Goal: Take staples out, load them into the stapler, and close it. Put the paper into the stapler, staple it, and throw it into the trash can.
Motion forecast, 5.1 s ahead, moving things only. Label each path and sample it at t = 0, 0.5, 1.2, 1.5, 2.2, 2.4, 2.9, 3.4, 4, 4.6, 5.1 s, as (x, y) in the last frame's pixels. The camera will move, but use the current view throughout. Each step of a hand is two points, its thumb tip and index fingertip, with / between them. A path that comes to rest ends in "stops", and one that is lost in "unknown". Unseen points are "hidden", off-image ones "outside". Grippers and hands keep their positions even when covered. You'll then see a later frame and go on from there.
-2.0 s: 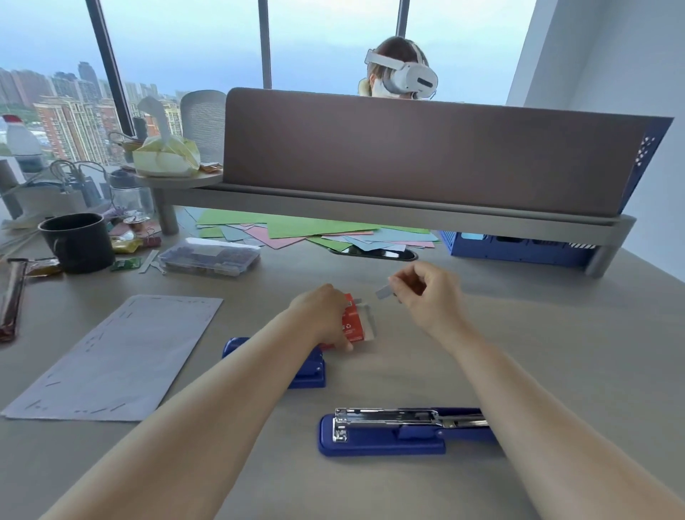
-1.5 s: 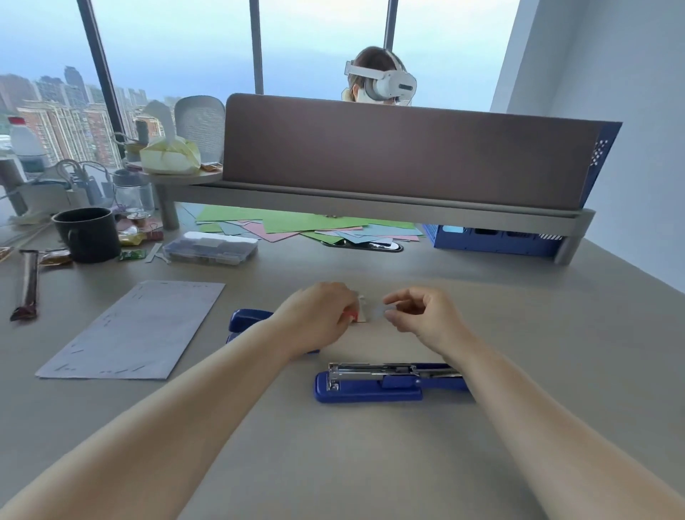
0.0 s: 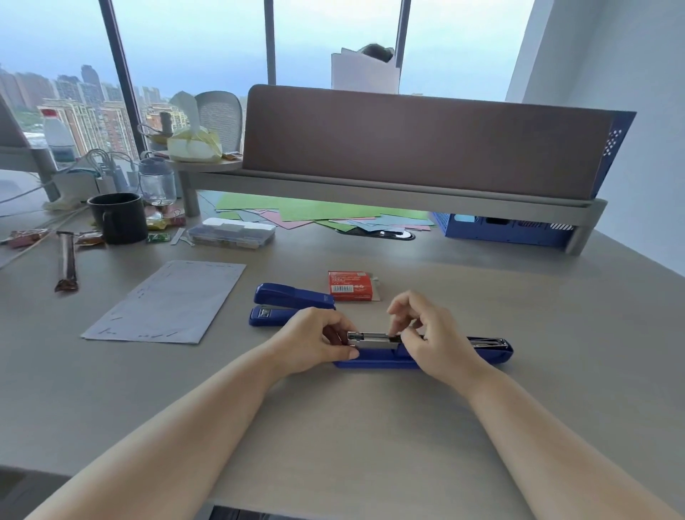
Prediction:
blue stapler: (380, 355) (377, 355) (380, 351) (380, 348) (382, 348) (374, 346) (367, 345) (315, 348) (251, 345) (238, 349) (238, 347)
white paper: (172, 299) (172, 299) (172, 299) (172, 299) (172, 299) (172, 299) (172, 299) (172, 299) (168, 309) (141, 312) (132, 318)
left hand: (360, 352)/(361, 336) (358, 354)/(355, 338) (354, 346)/(346, 336) (349, 341)/(342, 334) (346, 342)/(341, 330) (346, 343)/(338, 334) (303, 343)/(301, 338) (198, 305)/(169, 296) (160, 330)/(117, 317) (167, 338)/(157, 325) (147, 357)/(181, 350)
right hand: (406, 330)/(387, 316) (392, 336)/(361, 314) (413, 358)/(423, 345) (422, 358)/(461, 352) (405, 292)/(430, 264) (357, 302)/(364, 284) (332, 288)/(338, 329) (278, 295)/(308, 333) (215, 295)/(250, 325) (203, 297)/(240, 326) (204, 294)/(241, 325)

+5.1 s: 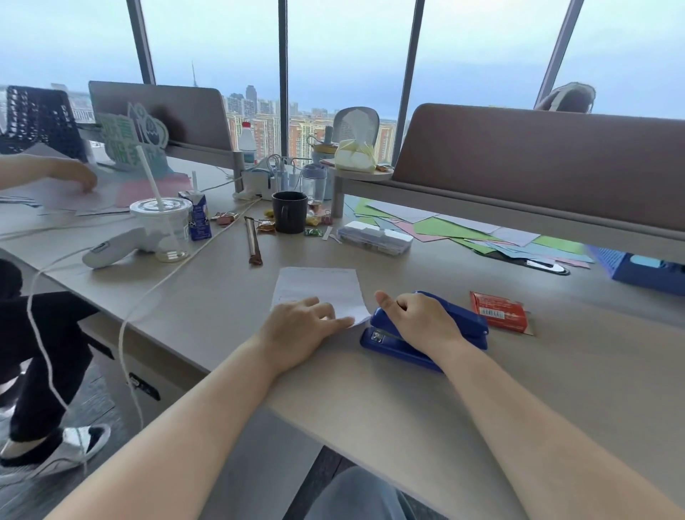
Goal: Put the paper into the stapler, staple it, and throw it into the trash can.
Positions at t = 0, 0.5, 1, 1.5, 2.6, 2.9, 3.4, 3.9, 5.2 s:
blue stapler: (401, 346) (406, 347) (408, 347) (408, 351) (411, 361) (405, 360) (399, 351) stops
white paper: (317, 298) (304, 306) (302, 307) (305, 300) (312, 309) (314, 307) (314, 300) (341, 284) (602, 362)
left hand: (321, 333)/(342, 335) (334, 345)/(343, 350) (337, 338)/(338, 350) (322, 354)/(327, 356) (303, 312)/(279, 284) (316, 319)/(309, 291) (348, 340)/(346, 330) (320, 280)/(321, 286) (529, 256)/(526, 268)
right hand: (375, 291)/(401, 326) (373, 290)/(399, 323) (376, 293)/(383, 308) (353, 289)/(362, 304) (368, 303)/(349, 287) (367, 302)/(351, 290) (361, 274)/(371, 289) (365, 304)/(357, 277) (557, 288)/(581, 289)

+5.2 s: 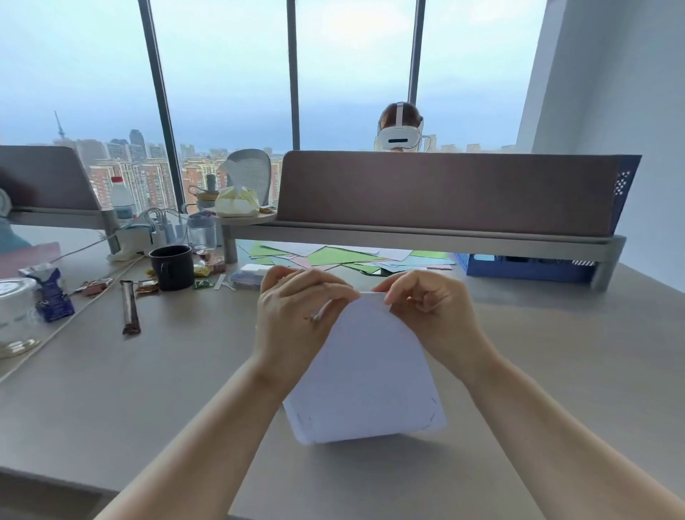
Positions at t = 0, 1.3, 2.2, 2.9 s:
white paper: (364, 370) outside hidden outside
left hand: (350, 285)/(352, 294) (683, 373)/outside outside outside
right hand: (377, 306)/(384, 305) outside unknown

